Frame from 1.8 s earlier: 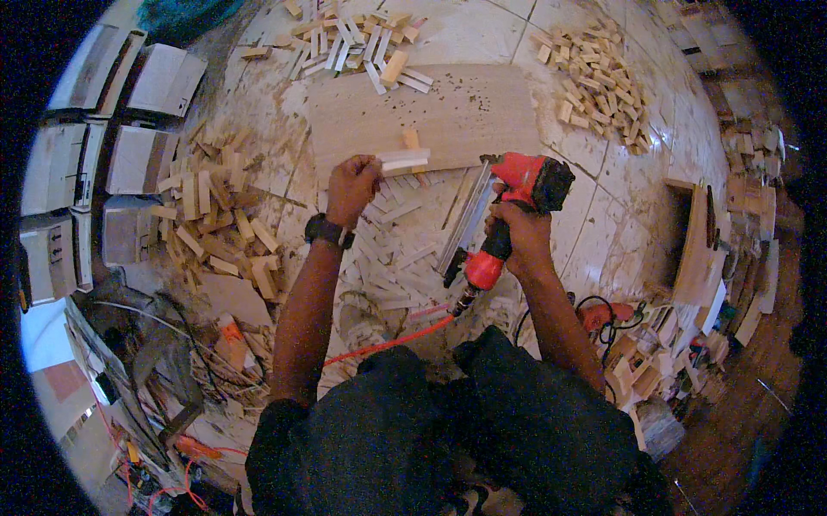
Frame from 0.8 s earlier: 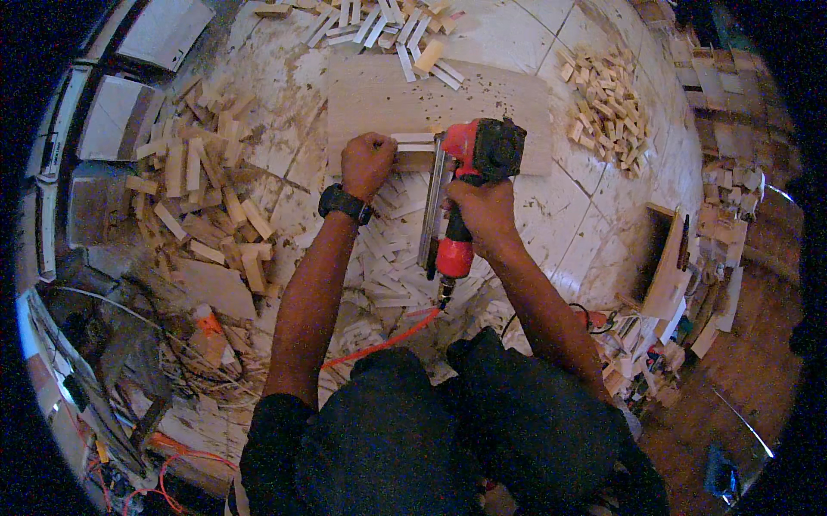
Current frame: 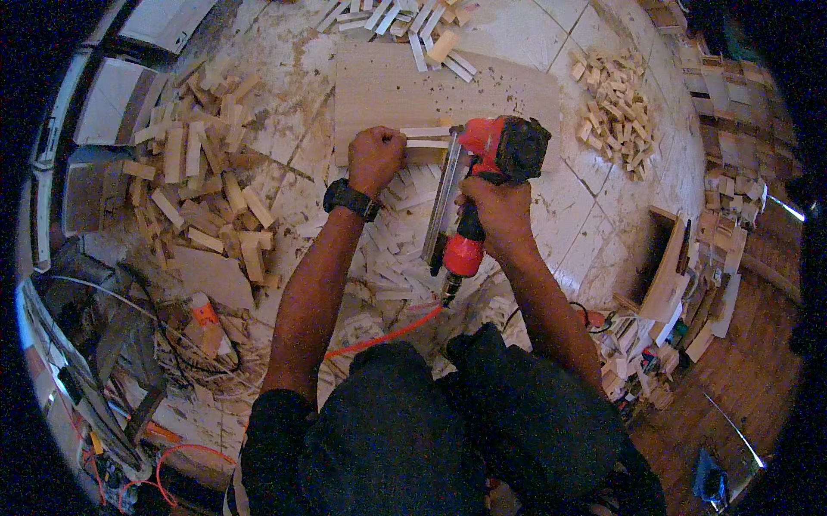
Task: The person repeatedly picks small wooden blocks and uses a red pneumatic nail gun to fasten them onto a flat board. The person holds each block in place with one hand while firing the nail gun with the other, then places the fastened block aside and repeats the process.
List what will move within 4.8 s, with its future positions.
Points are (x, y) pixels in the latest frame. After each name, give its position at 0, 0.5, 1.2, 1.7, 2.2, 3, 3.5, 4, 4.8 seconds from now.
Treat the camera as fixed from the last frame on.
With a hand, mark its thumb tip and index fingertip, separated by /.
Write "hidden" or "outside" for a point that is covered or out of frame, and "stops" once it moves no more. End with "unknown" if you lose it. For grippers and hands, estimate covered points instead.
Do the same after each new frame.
red pneumatic nail gun: (483, 177) (479, 174) (479, 169) (508, 195) (500, 196) (482, 184) (499, 194) (535, 207) (528, 207)
small wooden block: (447, 135) (447, 135) (447, 135) (447, 135) (447, 135) (447, 135) (445, 139) (453, 17) hidden
pair of thin white strips: (425, 137) (422, 138) (424, 136) (425, 135) (426, 136) (424, 135) (423, 134) (410, 16) hidden
left hand: (402, 138)/(398, 145) (403, 139)/(397, 147) (401, 138)/(395, 140) (404, 144)/(403, 148) (406, 150)/(403, 142) (405, 151)/(401, 142) (403, 151)/(398, 141) (377, 38)/(369, 19) (221, 146)/(209, 112)
right hand: (463, 185)/(472, 168) (460, 184)/(466, 165) (459, 181)/(465, 170) (489, 201)/(498, 186) (478, 204)/(486, 185) (460, 199)/(462, 179) (479, 199)/(488, 186) (521, 206)/(529, 191) (515, 206)/(524, 187)

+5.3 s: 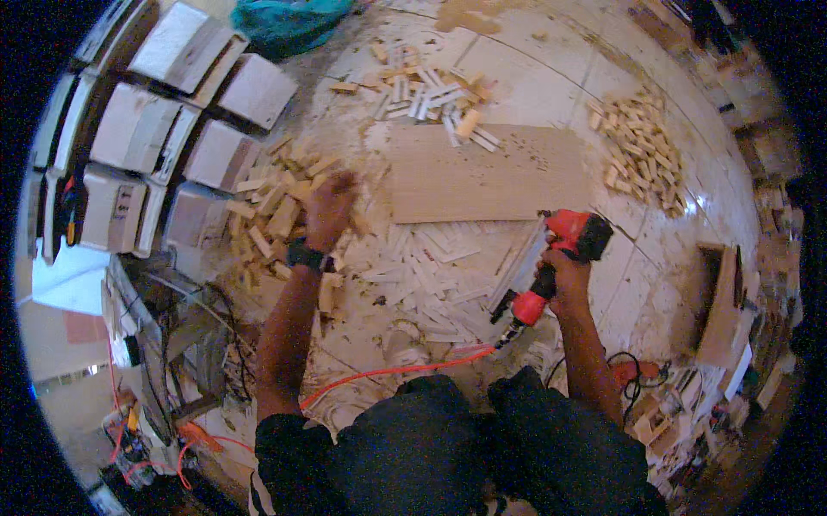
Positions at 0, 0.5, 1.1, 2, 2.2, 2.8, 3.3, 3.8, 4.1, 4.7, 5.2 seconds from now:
red pneumatic nail gun: (556, 255) (562, 259) (563, 259) (570, 261) (569, 260) (569, 264) (564, 259) (545, 246) (526, 233) (509, 223) (508, 224)
small wooden block: (344, 184) (470, 179) (470, 186) stops
small pale wooden block: (351, 206) (534, 226) (534, 226) (523, 192) (518, 193) (506, 186) stops
pair of thin white strips: hidden hidden hidden hidden hidden (433, 242) (450, 207) (459, 191) (462, 191) (465, 197) (469, 199)
left hand: (353, 192)/(354, 182) (477, 185)/(475, 159) (466, 199)/(455, 192) (514, 211)/(496, 186) (510, 212)/(495, 189) (418, 250)/(421, 241) (449, 215)/(447, 210) (456, 192)/(450, 190) (453, 190)/(453, 191) stops
right hand: (544, 253)/(552, 239) (550, 259)/(555, 245) (549, 258)/(555, 245) (557, 258)/(564, 247) (556, 259)/(565, 248) (555, 263)/(563, 249) (550, 259)/(557, 244) (529, 250)/(535, 240) (506, 244)/(514, 223) (490, 235)/(495, 214) (490, 234)/(497, 216)

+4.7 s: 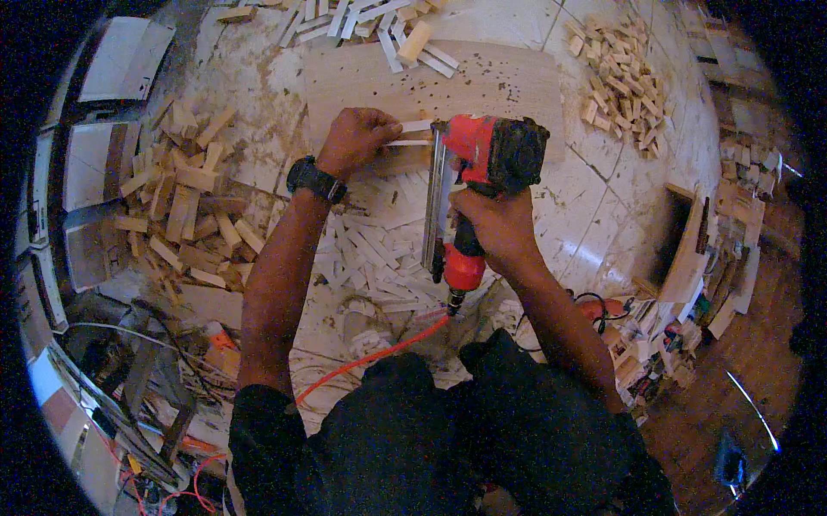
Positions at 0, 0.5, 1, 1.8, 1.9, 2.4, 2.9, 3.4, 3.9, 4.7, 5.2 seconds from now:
red pneumatic nail gun: (481, 181) (479, 180) (471, 179) (504, 193) (499, 195) (480, 192) (475, 186) (469, 175) (549, 212) (557, 216) (550, 202)
pair of thin white strips: (411, 134) (417, 137) (413, 138) (411, 131) (411, 131) (412, 129) (413, 127) (412, 121) (398, 119) hidden hidden
left hand: (397, 128)/(393, 128) (402, 132)/(399, 133) (403, 132)/(398, 133) (406, 141)/(398, 120) (407, 141)/(396, 118) (411, 140)/(394, 113) (415, 138)/(394, 115) (415, 136)/(398, 109) (389, 117)/(386, 108) (400, 211)/(407, 196) (390, 201)/(378, 192)
right hand: (456, 199)/(462, 168) (455, 194)/(463, 168) (447, 193)/(453, 167) (479, 201)/(489, 176) (476, 205)/(485, 179) (455, 206)/(463, 179) (451, 202)/(459, 177) (446, 191)/(451, 178) (530, 209)/(539, 188) (541, 218)/(548, 196) (532, 205)/(536, 192)

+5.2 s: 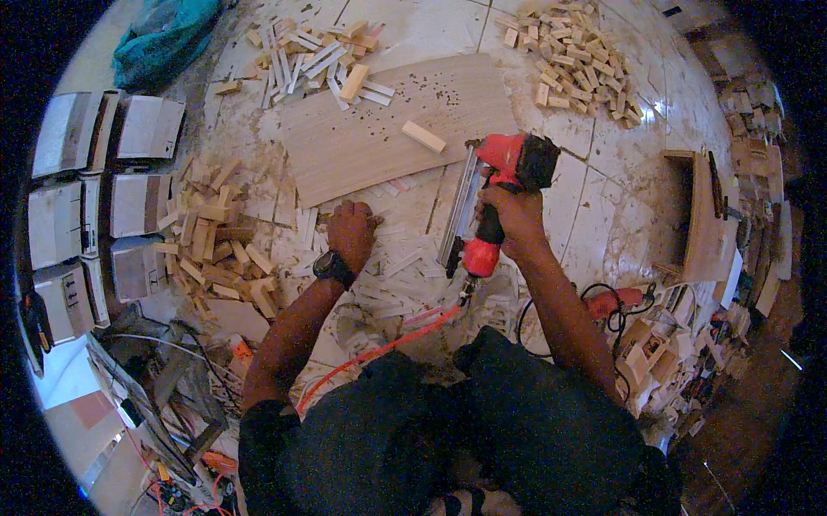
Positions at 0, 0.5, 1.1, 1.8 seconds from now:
red pneumatic nail gun: (503, 186) (487, 183) (470, 164) (461, 152)
left hand: (375, 220)/(364, 214) (398, 147)/(397, 147) (407, 145)/(411, 150) (408, 144)/(413, 151)
right hand: (482, 193)/(487, 180) (467, 196)/(469, 176) (449, 182)/(453, 160) (443, 173)/(444, 153)

